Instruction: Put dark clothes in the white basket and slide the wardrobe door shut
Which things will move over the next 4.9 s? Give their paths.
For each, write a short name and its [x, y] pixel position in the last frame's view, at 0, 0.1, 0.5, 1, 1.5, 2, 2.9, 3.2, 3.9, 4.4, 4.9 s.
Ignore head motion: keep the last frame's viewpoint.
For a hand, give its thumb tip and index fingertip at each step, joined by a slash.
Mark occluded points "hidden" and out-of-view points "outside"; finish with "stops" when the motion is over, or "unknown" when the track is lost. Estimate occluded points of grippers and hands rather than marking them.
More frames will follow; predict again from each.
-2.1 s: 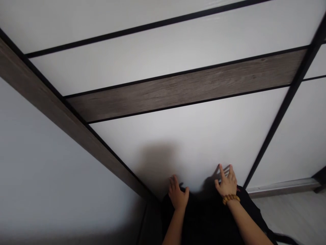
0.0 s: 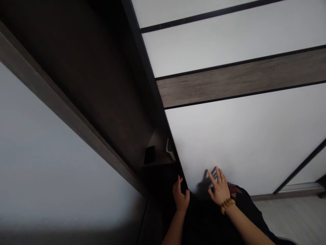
white sliding wardrobe door with wood stripe: [255, 94] [255, 95] [247, 97] [245, 99] [246, 98] [247, 98] [249, 101] stops
white perforated plastic basket: [170, 149] [170, 149] [170, 149] [170, 149] [170, 149] [170, 149] [170, 149] [170, 149] [173, 140] [175, 128] [176, 122]
bundle of dark clothes: hidden hidden hidden hidden hidden hidden [181, 206] [168, 148] [178, 122] stops
left hand: [183, 190]/[179, 177] [183, 191]/[180, 177] [184, 196]/[184, 180] [178, 196]/[182, 185] [174, 194]/[178, 186] [172, 192]/[177, 185] [169, 220]/[177, 196] [161, 158]/[159, 143] [164, 143]/[157, 133] [168, 128]/[162, 123] [169, 121]/[164, 118]
right hand: [210, 187]/[208, 172] [208, 187]/[205, 172] [193, 194]/[191, 177] [194, 192]/[193, 174] [195, 187]/[199, 172] [196, 182]/[207, 169] [185, 207]/[187, 189] [181, 156]/[182, 145] [171, 142]/[180, 133] [173, 128]/[180, 122] [173, 121]/[179, 116]

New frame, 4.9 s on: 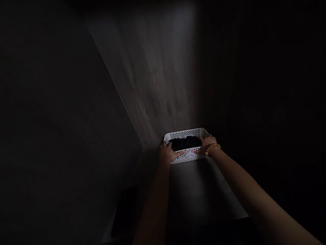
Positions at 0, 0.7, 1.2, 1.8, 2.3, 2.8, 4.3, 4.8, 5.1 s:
left hand: [182, 152]/[171, 143] [194, 188]/[185, 171] [198, 217]/[187, 195] unknown
right hand: [193, 152]/[201, 140] [192, 150]/[200, 137] outside/[249, 223] unknown

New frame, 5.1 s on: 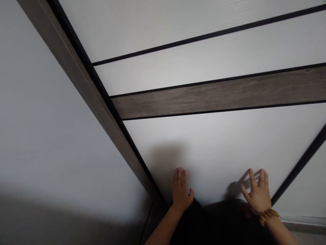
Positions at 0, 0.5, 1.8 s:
white sliding wardrobe door with wood stripe: [228, 109] [221, 108] [208, 109]
left hand: [187, 188]/[186, 172] [195, 195]/[193, 177] [197, 199]/[192, 181]
right hand: [241, 186]/[249, 171] [240, 185]/[246, 170] [231, 203]/[225, 186]

